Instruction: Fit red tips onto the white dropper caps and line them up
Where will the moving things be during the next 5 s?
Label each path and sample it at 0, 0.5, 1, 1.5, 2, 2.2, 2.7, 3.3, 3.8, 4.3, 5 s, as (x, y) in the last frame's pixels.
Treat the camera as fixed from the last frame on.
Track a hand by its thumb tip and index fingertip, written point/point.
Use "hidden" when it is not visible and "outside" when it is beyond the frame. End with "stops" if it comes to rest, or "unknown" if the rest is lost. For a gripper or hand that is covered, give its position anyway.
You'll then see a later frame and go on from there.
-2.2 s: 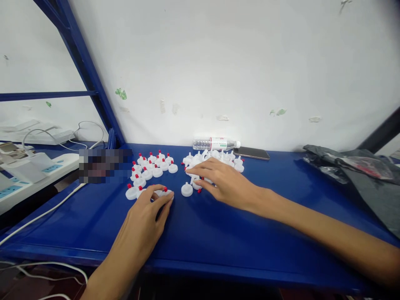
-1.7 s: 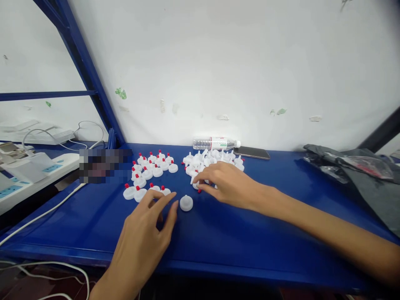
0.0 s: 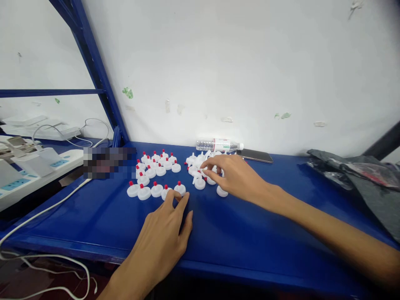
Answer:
white dropper cap: (200, 183) (197, 209) (196, 208) (196, 208) (195, 208) (195, 208) (198, 193) (185, 177) stops
white dropper cap: hidden hidden (199, 175) (199, 175) (199, 175) (199, 175) (199, 175) (204, 176) (196, 205) (193, 206) (193, 208)
left hand: (188, 209)/(191, 194) (193, 212)/(195, 204) (193, 211)/(194, 206) (193, 211)/(193, 205) (194, 211)/(194, 205) (193, 211)/(195, 204) (195, 215)/(192, 223) (194, 215)/(192, 224) (193, 211)/(196, 201) (188, 213)/(191, 204) (192, 212)/(198, 193)
right hand: (205, 171)/(201, 172) (200, 185)/(199, 191) (211, 181)/(209, 178) (216, 177)/(218, 180) (197, 195)/(196, 201) (198, 201)/(197, 208) (200, 188)/(196, 185) (207, 178)/(200, 170) (193, 210)/(192, 211) (214, 182)/(210, 178) (209, 176)/(210, 180)

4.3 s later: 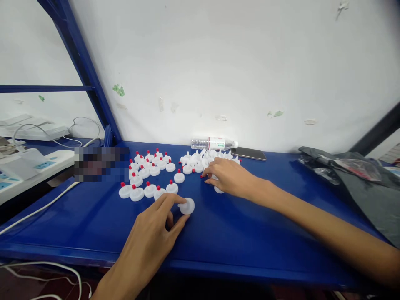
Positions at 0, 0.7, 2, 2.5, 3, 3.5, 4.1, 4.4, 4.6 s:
white dropper cap: (187, 206) (187, 208) (182, 182) stops
white dropper cap: (219, 187) (219, 187) hidden (221, 185) (202, 210) (200, 213) (206, 193) (204, 190) (189, 174)
left hand: (182, 213)/(185, 204) (186, 212)/(192, 192) (181, 210)/(188, 205) (183, 210)/(189, 209) (198, 221)/(199, 196) (199, 216)/(201, 206) (196, 214)/(194, 198) (193, 211)/(195, 199) (193, 211)/(195, 200)
right hand: (209, 181)/(205, 177) (204, 175)/(204, 179) (204, 208)/(196, 199) (222, 184)/(221, 182) (228, 179)/(225, 180) (206, 189)/(199, 188) (210, 194)/(204, 183) (214, 205)/(215, 200) (214, 180)/(213, 181)

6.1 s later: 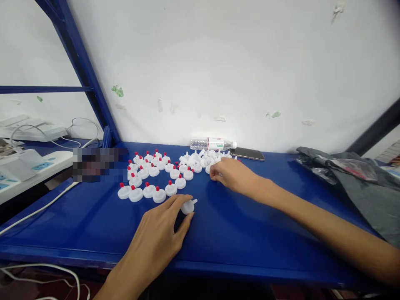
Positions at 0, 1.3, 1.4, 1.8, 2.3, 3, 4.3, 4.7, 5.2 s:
white dropper cap: (188, 207) (190, 200) (189, 200) (162, 184) stops
white dropper cap: hidden hidden hidden hidden (212, 194) (208, 203) (206, 227) (179, 189) (179, 189)
left hand: (189, 211)/(193, 199) (179, 206)/(170, 232) (184, 215)/(176, 242) (191, 224)/(187, 244) (194, 222)/(191, 229) (200, 225)/(211, 216) (204, 230)/(209, 223) (185, 220)/(181, 241) (178, 250)/(169, 268)
right hand: (216, 178)/(214, 180) (192, 204)/(206, 211) (191, 211)/(197, 213) (202, 179)/(199, 179) (216, 172)/(216, 177) (244, 172)/(238, 173) (209, 221)/(201, 222) (213, 218)/(211, 207) (227, 212)/(213, 203)

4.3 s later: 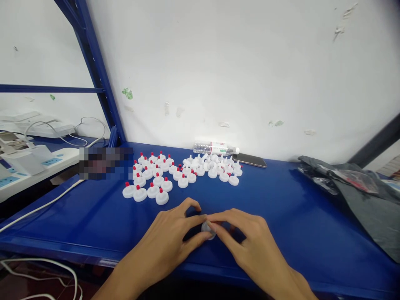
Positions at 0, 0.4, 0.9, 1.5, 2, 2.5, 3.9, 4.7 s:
white dropper cap: (209, 229) (183, 191) stops
white dropper cap: (234, 180) (234, 180) (234, 180) (234, 180) (216, 210) (214, 210) (194, 200) (194, 200)
white dropper cap: (224, 177) (224, 177) (224, 177) (224, 177) (224, 177) (224, 177) (219, 180) (216, 192)
left hand: (207, 232)/(211, 226) (189, 221)/(185, 242) (183, 250)/(174, 266) (195, 232)/(195, 245) (205, 236)/(221, 224) (208, 237)/(218, 222) (199, 239)/(206, 247) (198, 235)/(206, 241)
right hand: (212, 224)/(204, 224) (216, 221)/(214, 210) (230, 216)/(216, 207) (236, 175)/(230, 179) (233, 176)/(232, 178) (213, 202)/(214, 206) (226, 183)/(219, 173) (226, 180)/(221, 180)

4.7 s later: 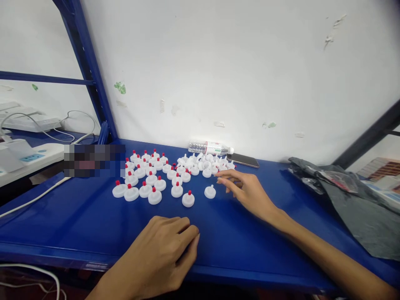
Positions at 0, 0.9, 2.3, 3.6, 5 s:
white dropper cap: (210, 192) (209, 194) (187, 193) stops
white dropper cap: hidden hidden (216, 188) (216, 189) (192, 211)
white dropper cap: (207, 172) (207, 172) (207, 172) (207, 172) (201, 203)
left hand: (191, 235)/(198, 241) (193, 235)/(196, 245) (190, 221)/(193, 228) (190, 221)/(194, 226) (193, 228)/(201, 216)
right hand: (221, 180)/(215, 180) (210, 188)/(208, 187) (223, 170)/(217, 174) (220, 179)/(215, 182) (206, 197)/(201, 197)

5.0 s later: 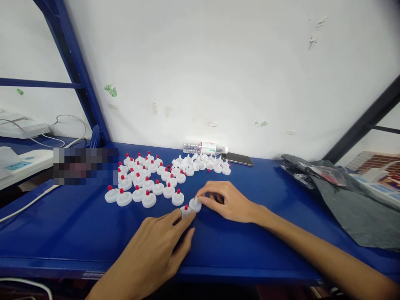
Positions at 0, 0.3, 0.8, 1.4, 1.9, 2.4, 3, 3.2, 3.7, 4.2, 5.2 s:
white dropper cap: (186, 212) (174, 203) (176, 203) (176, 203) (176, 203) (176, 203) (176, 203) hidden hidden hidden hidden
white dropper cap: (195, 204) (196, 201) (204, 207) (205, 214) (208, 211) (205, 208) (205, 211) (208, 194) (175, 183) (170, 184) (170, 184)
left hand: (188, 229)/(196, 217) (181, 218)/(187, 201) (202, 210)/(202, 202) (209, 215)/(212, 214) (211, 216)/(206, 202) (207, 214)/(198, 188) (204, 216)/(196, 188) (203, 213)/(193, 186) (183, 211)/(187, 205) stops
right hand: (200, 198)/(196, 198) (212, 173)/(208, 170) (211, 175)/(209, 169) (213, 176)/(214, 175) (211, 204)/(208, 198) (208, 202)/(207, 197) (206, 207)/(198, 203) (208, 191)/(204, 189) (172, 183)/(168, 177) (187, 168)/(182, 163) (196, 165)/(190, 166)

